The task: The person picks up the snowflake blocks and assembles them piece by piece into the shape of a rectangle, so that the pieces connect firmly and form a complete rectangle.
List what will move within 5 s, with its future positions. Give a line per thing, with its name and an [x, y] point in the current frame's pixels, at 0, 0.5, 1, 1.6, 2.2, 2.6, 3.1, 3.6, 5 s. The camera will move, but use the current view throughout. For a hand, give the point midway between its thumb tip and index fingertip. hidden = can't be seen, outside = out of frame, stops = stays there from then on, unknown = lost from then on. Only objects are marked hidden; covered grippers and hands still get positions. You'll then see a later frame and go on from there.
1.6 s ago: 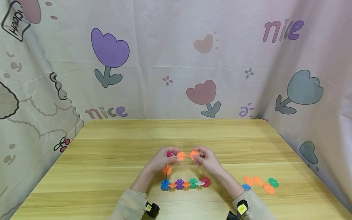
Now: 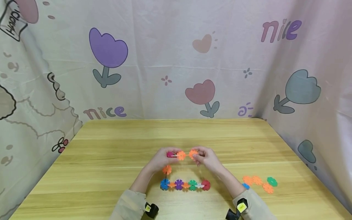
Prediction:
orange snowflake block: [248, 180] [248, 180] [248, 180] [248, 180] [248, 180] [247, 180] [248, 180] [240, 173] [196, 152]
right hand: [188, 155] [186, 155] [188, 154] [212, 159] [242, 174] [244, 182] [244, 183] [235, 174] [192, 153]

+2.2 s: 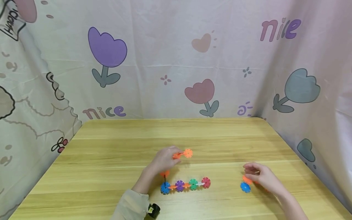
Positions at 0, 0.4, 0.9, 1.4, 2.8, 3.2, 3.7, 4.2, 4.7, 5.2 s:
orange snowflake block: [247, 180] [247, 179] [247, 179] [240, 172] [196, 151] [195, 152] [195, 153] stops
right hand: [242, 173] [243, 181] [243, 182] [235, 173] [191, 153] [191, 154] [191, 155] [190, 155] stops

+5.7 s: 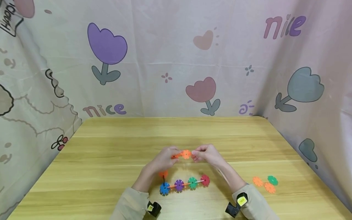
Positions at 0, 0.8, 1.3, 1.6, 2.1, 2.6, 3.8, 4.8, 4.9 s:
blue snowflake block: hidden hidden [247, 186] [247, 186] [247, 186] [247, 186] [247, 186] [220, 157] [216, 155]
right hand: [189, 156] [188, 155] [188, 154] [191, 151] [215, 153] [241, 164] [243, 189] [216, 158] [212, 156]

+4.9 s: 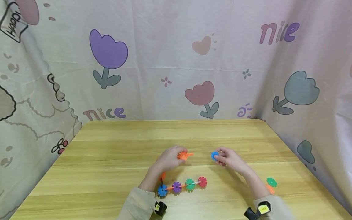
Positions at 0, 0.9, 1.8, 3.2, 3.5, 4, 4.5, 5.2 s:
multicolored snowflake block frame: [177, 187] [177, 187] [178, 188] [187, 191] [194, 191] [197, 187] [198, 183] [200, 182]
orange snowflake block: [184, 156] [184, 155] [184, 155] [179, 158] stops
blue snowflake block: [215, 156] [198, 151] [196, 151] [187, 149] [185, 148] [182, 147] stops
left hand: [183, 157] [183, 156] [184, 156] [182, 150] [181, 150] [178, 148] stops
right hand: [212, 158] [194, 152] [192, 152] [186, 149] [183, 148] [205, 153] [239, 167] [251, 185]

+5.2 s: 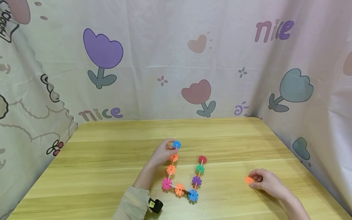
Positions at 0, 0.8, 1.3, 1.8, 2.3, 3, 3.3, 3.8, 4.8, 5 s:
orange snowflake block: [174, 157] [174, 158] [174, 158] [175, 159] [175, 161] [175, 161] [176, 161] [176, 162] stops
orange snowflake block: [250, 180] [233, 167] [214, 153] [197, 151] [188, 148] [185, 149] stops
left hand: [173, 147] [173, 148] [173, 148] [174, 149] [175, 150] [175, 151] [175, 152] stops
right hand: [247, 183] [228, 167] [210, 153] [194, 150] [185, 148] [181, 151] [182, 151] [182, 152] [187, 151] [190, 150]

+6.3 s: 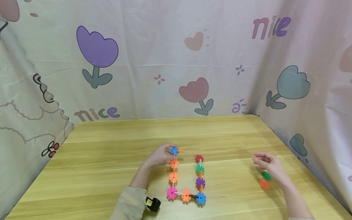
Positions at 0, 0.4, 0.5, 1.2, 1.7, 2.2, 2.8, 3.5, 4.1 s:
green snowflake block: [266, 175] [266, 175] [266, 175] [265, 175] [248, 165] [225, 153] [201, 147] [188, 150] [186, 151]
right hand: [253, 158] [266, 168] [266, 171] [263, 177] [244, 166] [222, 154] [197, 148] [184, 152] [182, 153]

